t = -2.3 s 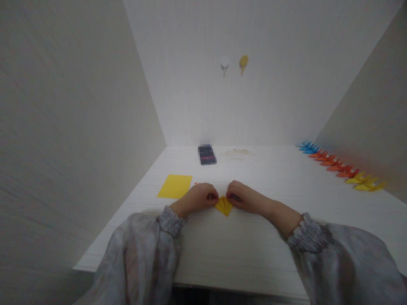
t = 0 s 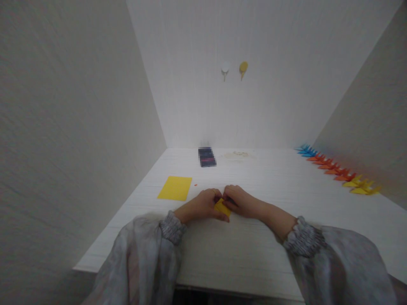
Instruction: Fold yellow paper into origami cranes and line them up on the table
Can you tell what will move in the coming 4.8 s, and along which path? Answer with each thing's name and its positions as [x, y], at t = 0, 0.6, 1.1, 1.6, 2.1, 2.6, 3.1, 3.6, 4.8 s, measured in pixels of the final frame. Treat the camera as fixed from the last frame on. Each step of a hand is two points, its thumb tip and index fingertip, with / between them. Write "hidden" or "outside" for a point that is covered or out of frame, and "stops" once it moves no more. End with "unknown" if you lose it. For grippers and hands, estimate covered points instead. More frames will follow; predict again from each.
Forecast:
folded yellow origami paper: [223, 208] [224, 211] [224, 211] [224, 210] [224, 211] [223, 211] [223, 210] [221, 211] [226, 189]
left hand: [228, 221]/[223, 202] [216, 206]/[218, 206] [217, 210]/[223, 209] [217, 208]/[217, 208] [215, 210]/[215, 210] [213, 208]/[215, 210] [214, 208]/[215, 211] [220, 204]/[219, 202] [220, 187]/[223, 184]
right hand: [225, 202]/[226, 203] [228, 204]/[226, 206] [230, 206]/[224, 208] [233, 206]/[227, 209] [230, 208]/[222, 209] [230, 208]/[222, 209] [235, 206]/[229, 209] [226, 207]/[223, 205] [229, 194]/[228, 185]

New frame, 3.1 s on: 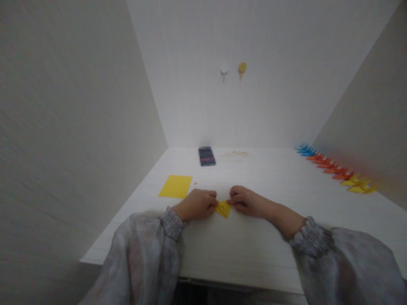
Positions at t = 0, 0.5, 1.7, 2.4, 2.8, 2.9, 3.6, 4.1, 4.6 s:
folded yellow origami paper: [223, 208] [221, 209] [227, 187] [223, 187] [222, 181] [223, 182] [223, 185] stops
left hand: [214, 207]/[215, 209] [220, 203]/[219, 200] [220, 186]/[223, 182] [221, 184]/[217, 183] [222, 180]/[217, 183] [222, 181]/[217, 183] [222, 183]/[217, 184] [221, 186]/[221, 186] [220, 185]/[221, 186]
right hand: [235, 205]/[229, 207] [226, 206]/[223, 203] [229, 193]/[228, 183] [229, 189]/[233, 181] [223, 183]/[231, 176] [224, 182]/[231, 176] [232, 179]/[231, 180] stops

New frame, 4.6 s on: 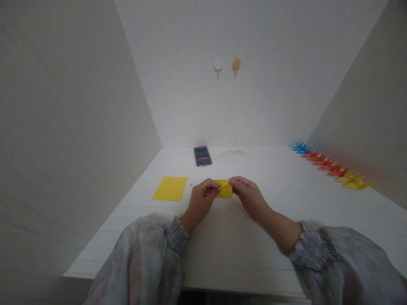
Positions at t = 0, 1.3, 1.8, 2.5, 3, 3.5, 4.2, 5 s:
left hand: [221, 188]/[221, 189] [227, 197]/[225, 186] [222, 183]/[219, 181] [221, 183]/[215, 174] [222, 185]/[216, 180] [224, 187]/[219, 178] [224, 190]/[220, 181] [226, 197]/[223, 185]
right hand: [232, 181]/[230, 184] [233, 180]/[230, 183] [226, 189]/[229, 174] [229, 186]/[231, 175] [228, 186]/[228, 178] [230, 186]/[228, 181] [226, 190]/[227, 186] [227, 194]/[224, 189]

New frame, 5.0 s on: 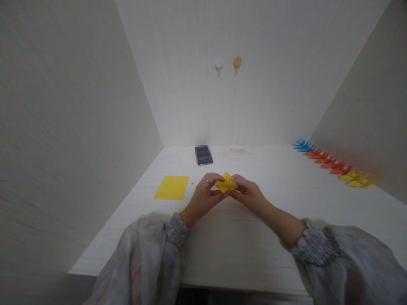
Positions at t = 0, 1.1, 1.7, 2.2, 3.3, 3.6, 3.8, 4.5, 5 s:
folded yellow origami paper: [226, 183] [227, 180] [230, 182] [231, 184] [219, 170] [219, 169] [221, 169] [217, 172] [217, 173]
left hand: [227, 195]/[224, 182] [225, 189]/[223, 175] [221, 182]/[223, 172] [224, 183]/[228, 188] [215, 170]/[216, 177] [218, 172]/[217, 173] [222, 177]/[217, 171] [220, 175]/[219, 172] [224, 180]/[220, 171]
right hand: [228, 192]/[224, 187] [230, 190]/[224, 188] [231, 191]/[224, 187] [231, 193]/[223, 191] [223, 184]/[223, 180] [229, 180]/[227, 179] stops

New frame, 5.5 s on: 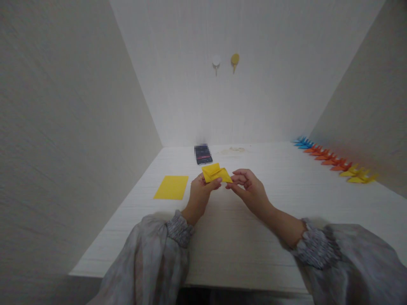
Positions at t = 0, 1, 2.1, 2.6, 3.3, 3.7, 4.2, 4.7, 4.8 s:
folded yellow origami paper: [216, 174] [214, 174] [217, 176] [221, 178] [219, 182] stops
left hand: [221, 179]/[220, 173] [220, 178]/[218, 173] [223, 181]/[221, 176] [219, 177]/[220, 179] [212, 174]/[211, 180] [208, 173]/[204, 184] [222, 180]/[220, 176] stops
right hand: [230, 184]/[234, 175] [229, 182]/[225, 187] [225, 185]/[226, 193] [229, 187]/[231, 193] [227, 192]/[230, 197] [227, 193]/[230, 198] [230, 189]/[233, 194] [227, 189]/[231, 197] [227, 189]/[231, 197]

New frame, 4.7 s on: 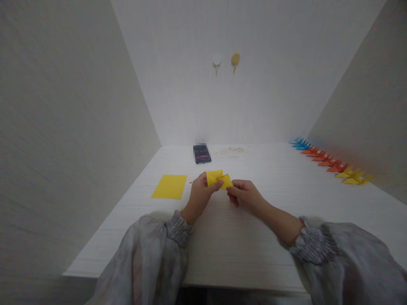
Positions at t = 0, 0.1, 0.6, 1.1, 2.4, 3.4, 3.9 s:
left hand: [222, 181]/[220, 175] [221, 180]/[220, 175] [226, 183]/[223, 181] [225, 184]/[226, 183] [222, 180]/[221, 179] [218, 173]/[220, 171] [213, 169]/[217, 174]
right hand: [226, 188]/[230, 195] [226, 188]/[230, 196] [228, 182]/[229, 187] [231, 185]/[230, 188] [228, 184]/[227, 182] [226, 187]/[221, 176] [224, 188]/[220, 177]

